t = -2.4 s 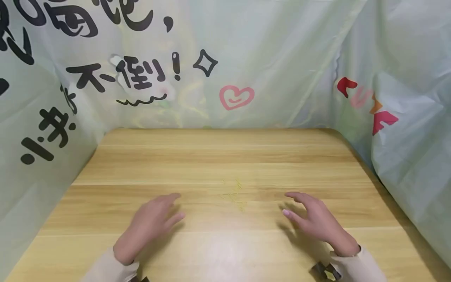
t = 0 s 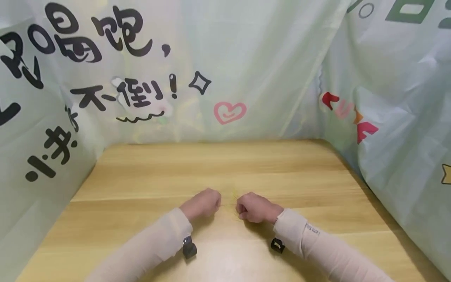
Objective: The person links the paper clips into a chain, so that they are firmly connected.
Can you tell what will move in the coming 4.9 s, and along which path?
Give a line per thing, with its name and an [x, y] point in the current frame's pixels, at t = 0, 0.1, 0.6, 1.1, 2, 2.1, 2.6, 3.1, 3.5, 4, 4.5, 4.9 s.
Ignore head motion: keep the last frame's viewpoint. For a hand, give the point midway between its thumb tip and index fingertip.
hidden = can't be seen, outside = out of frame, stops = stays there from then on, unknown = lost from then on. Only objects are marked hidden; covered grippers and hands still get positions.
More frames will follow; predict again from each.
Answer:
yellow paper clip: hidden hidden [221, 209] [219, 206] [219, 202] [219, 201] [219, 198] [219, 195] stops
yellow paper clip: hidden hidden hidden hidden hidden hidden [236, 202] [234, 197] [234, 192] [234, 190] [233, 189] [229, 188]
left hand: [218, 209] [216, 209] [215, 210] [216, 206] [218, 201] [217, 200] [222, 198] stops
right hand: [245, 217] [245, 218] [246, 216] [245, 213] [243, 208] [243, 208] [241, 205] [239, 200] [236, 193] [236, 193] [235, 191] [231, 190]

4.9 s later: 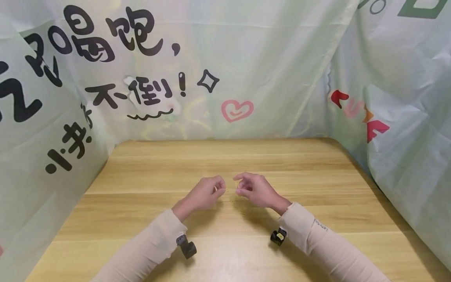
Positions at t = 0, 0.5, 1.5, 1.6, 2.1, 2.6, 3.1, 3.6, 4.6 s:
right hand: [238, 187] [236, 186] [233, 187] [232, 187] [232, 189] [235, 188] [238, 181] [235, 179] [234, 179]

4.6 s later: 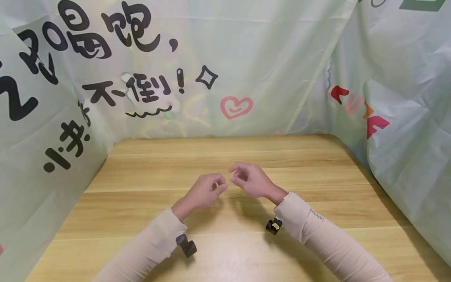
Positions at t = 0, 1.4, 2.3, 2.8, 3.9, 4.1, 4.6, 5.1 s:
yellow paper clip: hidden hidden [242, 187] [241, 185] [233, 178] stops
right hand: [233, 176] [243, 186] [249, 188] [247, 184] [236, 179] [236, 179] [234, 179] [232, 179]

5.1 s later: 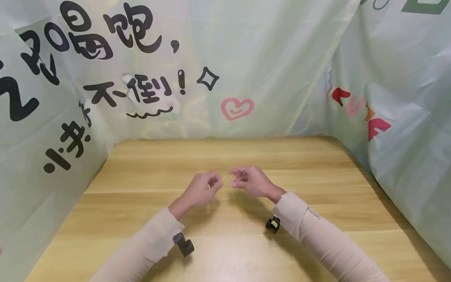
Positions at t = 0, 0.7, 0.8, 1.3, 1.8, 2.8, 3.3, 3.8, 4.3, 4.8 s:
yellow paper clip: [233, 179] [231, 179] [231, 180] [230, 180] [230, 179] [228, 179] [227, 178] [226, 177] [223, 183] [221, 185]
right hand: [233, 181] [231, 183] [231, 182] [230, 183] [231, 181] [232, 178] [231, 178] [230, 177] [234, 179] [237, 189]

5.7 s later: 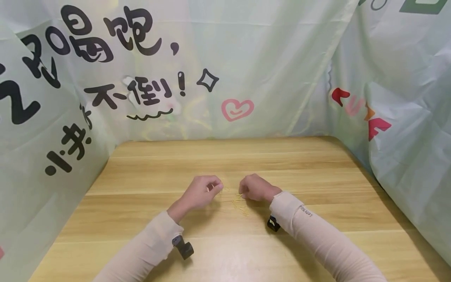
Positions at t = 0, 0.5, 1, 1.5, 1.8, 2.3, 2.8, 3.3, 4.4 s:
yellow paper clip: [240, 196] [241, 195] [241, 194] [241, 192] [241, 191] [243, 189] [244, 185] [238, 180] [236, 179]
right hand: [245, 197] [245, 196] [245, 194] [246, 191] [247, 192] [249, 191] [252, 186] [242, 180] [238, 180]

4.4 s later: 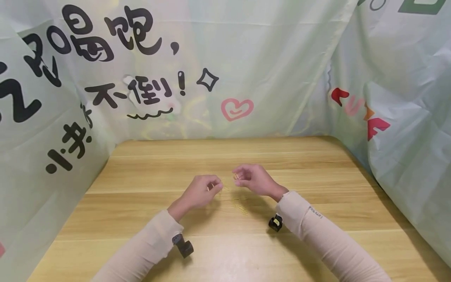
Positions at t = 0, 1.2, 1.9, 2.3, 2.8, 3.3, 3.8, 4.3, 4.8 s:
yellow paper clip: [235, 178] [231, 178] [230, 178] [229, 180] [231, 179] [232, 174] [230, 175] [227, 177] [226, 180]

